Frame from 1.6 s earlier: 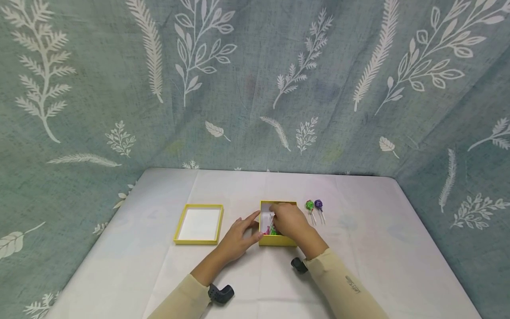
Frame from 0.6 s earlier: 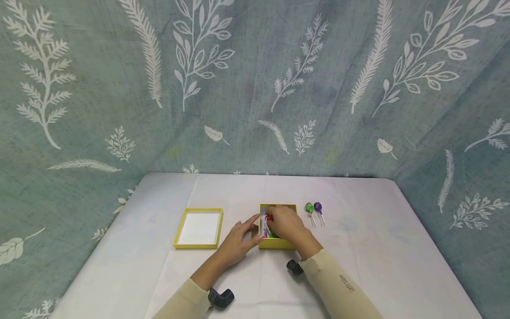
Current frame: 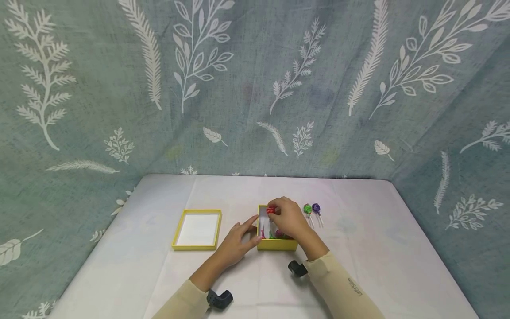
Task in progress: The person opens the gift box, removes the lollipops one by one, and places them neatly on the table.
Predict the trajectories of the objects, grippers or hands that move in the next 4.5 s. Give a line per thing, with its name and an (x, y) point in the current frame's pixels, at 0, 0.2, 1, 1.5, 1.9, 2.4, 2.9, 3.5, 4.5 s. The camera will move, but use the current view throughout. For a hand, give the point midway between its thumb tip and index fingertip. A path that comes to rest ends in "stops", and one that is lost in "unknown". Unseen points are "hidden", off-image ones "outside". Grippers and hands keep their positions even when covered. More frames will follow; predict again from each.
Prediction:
red lollipop: (271, 211) (272, 209) (285, 199) (296, 198) (306, 200) (318, 203) (326, 205) stops
right hand: (259, 209) (260, 207) (272, 198) (284, 198) (294, 199) (306, 201) (315, 203) stops

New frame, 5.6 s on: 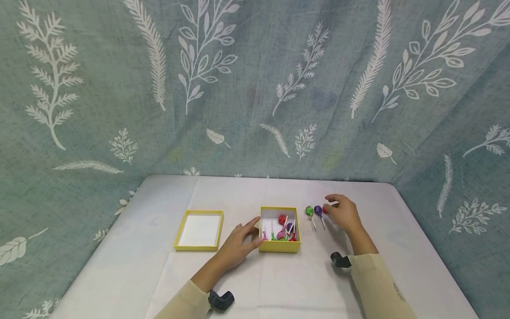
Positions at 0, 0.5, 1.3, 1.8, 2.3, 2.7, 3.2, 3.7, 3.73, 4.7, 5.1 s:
red lollipop: (282, 219) (282, 219) (282, 219) hidden hidden hidden (270, 220) (274, 208) (275, 207) (293, 199) (299, 201)
right hand: (315, 201) (297, 201) (271, 209) (260, 219) (259, 218) (258, 224) (257, 218) (261, 207) (261, 206) (279, 198) (287, 201)

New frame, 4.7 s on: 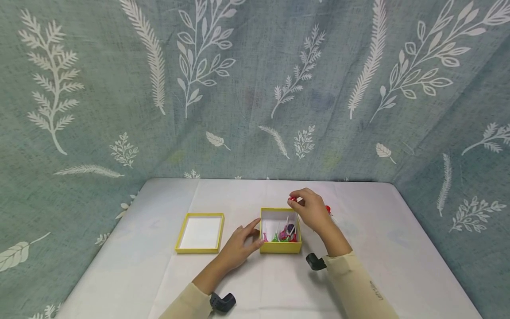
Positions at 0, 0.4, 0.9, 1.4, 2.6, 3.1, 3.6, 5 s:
red lollipop: (292, 200) (299, 202) (312, 202) (326, 205) (340, 209) (338, 210) (337, 210) hidden
right hand: (278, 199) (287, 202) (301, 202) (315, 205) (329, 208) (327, 208) (326, 208) (318, 201)

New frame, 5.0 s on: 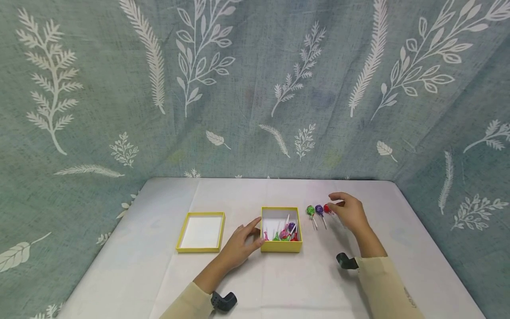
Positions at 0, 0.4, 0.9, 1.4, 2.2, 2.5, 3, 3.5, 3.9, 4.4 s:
purple lollipop: (292, 227) (292, 227) (292, 227) (292, 227) hidden hidden hidden hidden (275, 215) (280, 211)
right hand: (319, 200) (306, 203) (292, 205) (271, 209) (258, 214) (262, 216) (265, 223) (263, 222) (262, 214) (265, 210)

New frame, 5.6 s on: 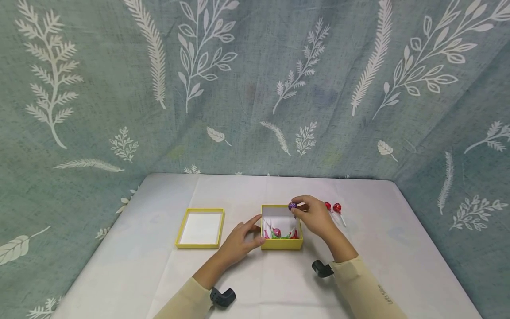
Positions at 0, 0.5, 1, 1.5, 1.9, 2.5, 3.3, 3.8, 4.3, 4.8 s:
purple lollipop: (292, 206) (305, 201) (322, 197) (335, 198) (346, 200) (350, 205) stops
right hand: (281, 205) (295, 199) (311, 196) (325, 196) (336, 198) (340, 203) (338, 204) (335, 199) (309, 201) (287, 203)

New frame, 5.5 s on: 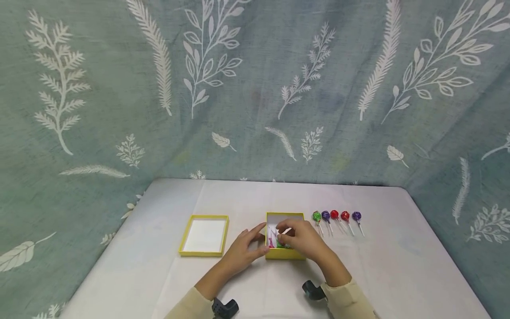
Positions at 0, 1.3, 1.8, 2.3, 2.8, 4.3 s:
green lollipop: hidden hidden (271, 241) (272, 243) (272, 240) (305, 218)
right hand: (268, 233) (262, 242) (259, 239) (263, 243) (259, 241) (291, 213)

